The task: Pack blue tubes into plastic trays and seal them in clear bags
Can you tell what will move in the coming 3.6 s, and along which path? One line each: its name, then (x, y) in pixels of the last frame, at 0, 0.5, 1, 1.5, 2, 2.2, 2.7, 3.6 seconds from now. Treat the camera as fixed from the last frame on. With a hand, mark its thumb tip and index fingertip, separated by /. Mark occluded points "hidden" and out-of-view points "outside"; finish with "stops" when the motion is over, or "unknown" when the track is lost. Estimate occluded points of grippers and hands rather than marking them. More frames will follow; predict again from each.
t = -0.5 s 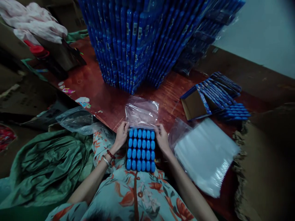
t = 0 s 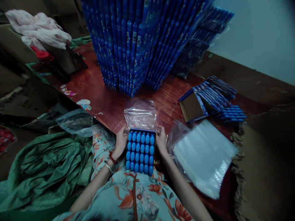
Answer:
clear plastic bag: (141, 117) (145, 115) (147, 116) (145, 133) (144, 138) (143, 139) (148, 134) (150, 112)
tray of blue tubes: (141, 152) (144, 147) (145, 146) (144, 146) (144, 148) (145, 148) (148, 135) (146, 124)
left hand: (129, 132)/(130, 132) (132, 129)/(132, 129) (130, 130)/(130, 125) (124, 160)/(129, 152) (120, 156)/(129, 150) (120, 166)/(128, 166) (120, 131)/(127, 131) (132, 88)/(128, 80)
right hand: (154, 130)/(155, 128) (158, 133)/(157, 131) (161, 134)/(159, 138) (162, 160)/(158, 156) (159, 156)/(156, 157) (160, 165)/(156, 165) (176, 139)/(174, 144) (183, 96)/(187, 97)

